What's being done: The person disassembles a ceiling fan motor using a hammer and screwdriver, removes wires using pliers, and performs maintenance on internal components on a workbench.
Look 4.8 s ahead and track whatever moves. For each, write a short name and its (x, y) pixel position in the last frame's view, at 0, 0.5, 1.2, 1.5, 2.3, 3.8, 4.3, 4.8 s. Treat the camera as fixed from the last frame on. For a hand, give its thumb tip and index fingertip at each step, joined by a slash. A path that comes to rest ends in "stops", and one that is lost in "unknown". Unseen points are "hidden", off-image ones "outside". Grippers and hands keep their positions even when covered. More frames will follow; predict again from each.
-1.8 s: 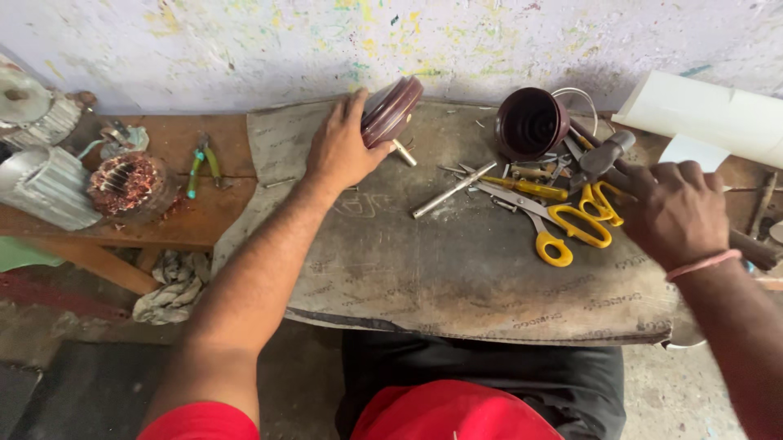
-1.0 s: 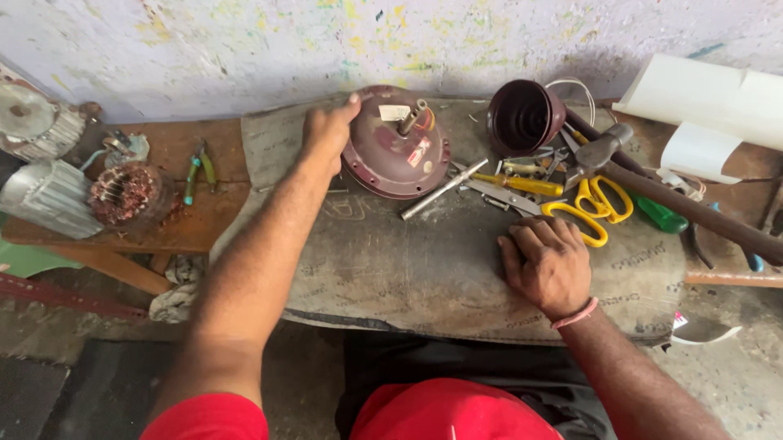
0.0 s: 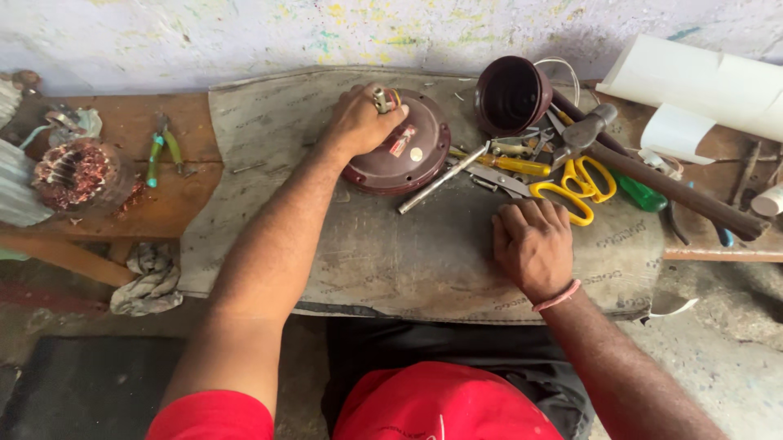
maroon ceiling fan motor: (391, 143) (390, 139) (391, 142) (393, 143) (398, 145) (405, 149) (412, 150) (417, 152)
yellow-handled screwdriver: (505, 163) (505, 163) (505, 163) (505, 163) (505, 163) (584, 130) (505, 171) (487, 169)
left hand: (403, 111)/(388, 104) (397, 106)/(386, 103) (400, 111)/(389, 105) (406, 122)/(410, 96) (414, 118)/(403, 101) (420, 118)/(403, 105) (425, 122)/(398, 97) (431, 127)/(407, 99)
right hand: (496, 219)/(502, 213) (421, 204)/(446, 155) (426, 211)/(444, 156) (425, 210)/(449, 158) (424, 213)/(450, 161) (633, 125)/(619, 116) (533, 181)/(506, 165) (516, 176)/(490, 160)

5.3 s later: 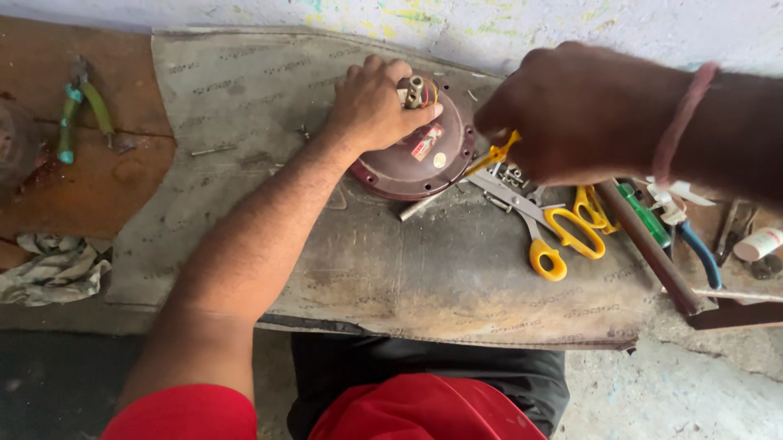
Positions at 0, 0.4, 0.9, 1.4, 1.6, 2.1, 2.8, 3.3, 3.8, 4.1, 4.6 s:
maroon ceiling fan motor: (410, 142) (411, 144) (403, 148) (406, 133) (404, 134) (408, 133) (405, 123) (405, 124) (405, 136) stops
yellow-handled screwdriver: (493, 156) (481, 177) (501, 238) (491, 167) (491, 193) (509, 235) (497, 250) (516, 198) (511, 200) (522, 234) (531, 232)
left hand: (435, 116)/(405, 72) (430, 118)/(404, 78) (430, 116)/(412, 74) (426, 114)/(407, 64) (427, 114)/(406, 66) (427, 111)/(408, 66) (428, 103)/(407, 66) (428, 100)/(373, 55) (429, 124)/(421, 74) stops
right hand: (538, 149)/(489, 142) (523, 172)/(479, 164) (534, 261)/(522, 248) (527, 166)/(479, 150) (528, 210)/(544, 198) (528, 261)/(513, 244) (509, 273)/(514, 272) (509, 233)/(504, 215) (509, 232)/(507, 217) (533, 259)/(542, 237) (552, 255)/(544, 235)

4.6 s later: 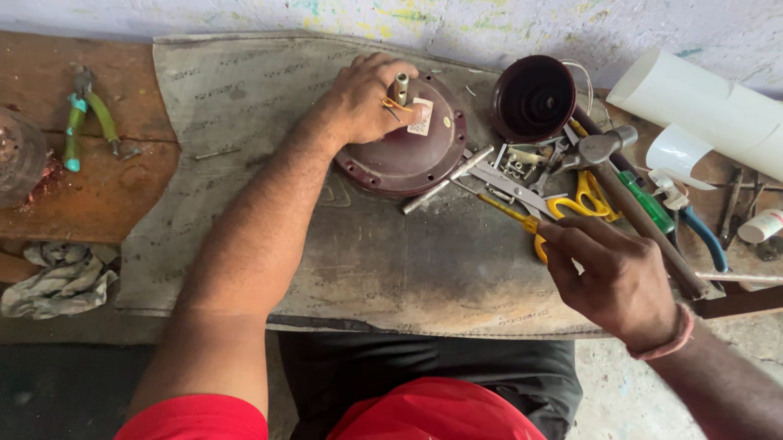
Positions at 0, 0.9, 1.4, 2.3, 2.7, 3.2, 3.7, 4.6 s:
maroon ceiling fan motor: (400, 136) (399, 144) (399, 145) (394, 138) (388, 123) (379, 127) (383, 126) (375, 122)
yellow-handled screwdriver: (526, 221) (489, 167) (508, 199) (500, 168) (477, 148) (480, 154) (498, 197) (454, 134)
left hand: (423, 116)/(411, 71) (417, 123)/(410, 82) (413, 124)/(409, 83) (411, 117)/(403, 76) (394, 108)/(385, 59) (392, 123)/(384, 64) (396, 110)/(388, 67) (389, 106)/(381, 62)
right hand: (549, 244)/(539, 225) (544, 168)/(499, 157) (542, 209)/(539, 211) (533, 163)/(504, 163) (521, 151)/(499, 141) (529, 180)/(481, 154) (521, 210)/(515, 212) (489, 115)/(471, 121)

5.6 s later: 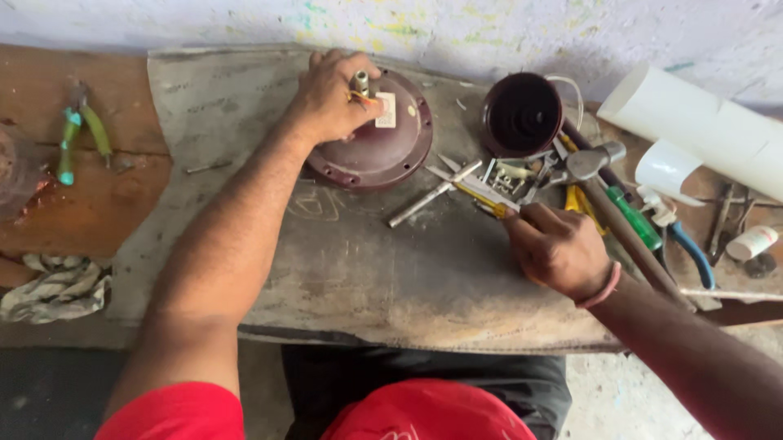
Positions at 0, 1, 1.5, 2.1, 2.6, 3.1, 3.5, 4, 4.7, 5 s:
maroon ceiling fan motor: (368, 130) (375, 137) (377, 150) (377, 149) (370, 144) (369, 135) (375, 133) (383, 135) (388, 141) (389, 147)
yellow-handled screwdriver: (494, 207) (506, 191) (471, 174) (485, 180) (500, 212) (509, 222) (487, 202) (484, 214) (494, 241) (500, 218)
left hand: (383, 112)/(375, 78) (397, 123)/(389, 83) (399, 136)/(395, 94) (397, 132)/(395, 93) (389, 130)/(390, 90) (386, 115)/(385, 84) (390, 109)/(357, 75) (400, 111)/(357, 79) (410, 124)/(366, 78) (412, 130)/(363, 81)
right hand: (520, 230)/(507, 220) (530, 214)/(529, 208) (527, 197)/(484, 173) (524, 215)/(496, 184) (519, 231)/(518, 233) (516, 237)/(518, 225) (492, 239)/(487, 217) (487, 245)/(486, 227) (512, 274)/(516, 252) (535, 242)/(550, 226)

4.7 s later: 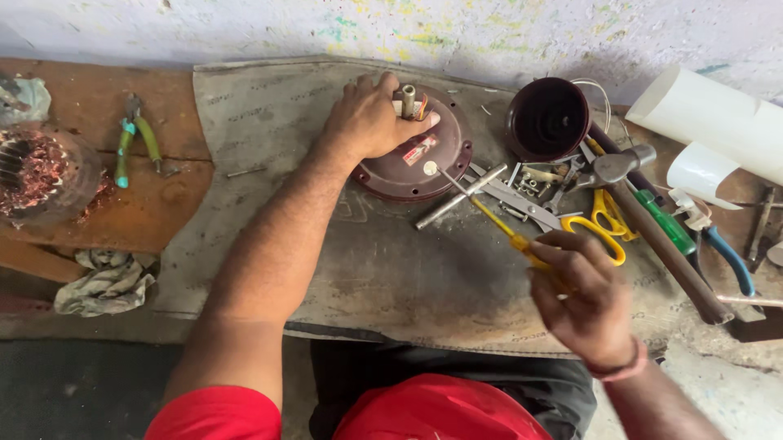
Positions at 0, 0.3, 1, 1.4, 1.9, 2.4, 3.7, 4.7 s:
yellow-handled screwdriver: (516, 241) (522, 216) (486, 184) (474, 171) (450, 156) (481, 133) (501, 136) (516, 114)
left hand: (432, 127)/(389, 83) (434, 132)/(387, 86) (437, 137)/(386, 83) (437, 137)/(388, 85) (433, 141)/(406, 91) (436, 136)/(408, 82) (429, 132)/(398, 89) (431, 134)/(398, 94)
right hand: (535, 274)/(538, 251) (558, 241)/(573, 224) (500, 190)/(512, 179) (490, 168)/(496, 154) (431, 174)/(427, 166) (452, 171)/(458, 162) (467, 168)/(469, 165) (474, 150)/(480, 153)

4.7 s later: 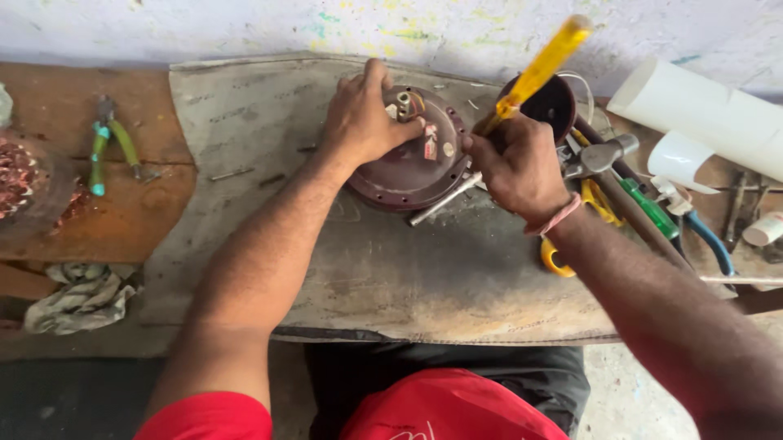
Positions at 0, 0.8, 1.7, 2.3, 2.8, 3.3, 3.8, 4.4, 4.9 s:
maroon ceiling fan motor: (405, 149) (407, 148) (396, 141) (389, 131) (391, 132) (390, 131) (389, 134) stops
yellow-handled screwdriver: (510, 105) (487, 128) (534, 255) (569, 201) (566, 185) (540, 118) (541, 210) (614, 202) (509, 221)
left hand: (423, 127)/(388, 87) (416, 127)/(383, 87) (408, 115)/(381, 83) (402, 106)/(364, 74) (405, 108)/(364, 78) (405, 114)/(369, 72) (403, 113)/(368, 76) stops
right hand: (469, 143)/(474, 146) (455, 164)/(462, 161) (558, 238)/(506, 190) (526, 201)/(498, 191) (521, 194)/(500, 169) (482, 187)/(490, 160) (490, 211)/(479, 191) (573, 192)/(559, 177) (557, 194)/(547, 191)

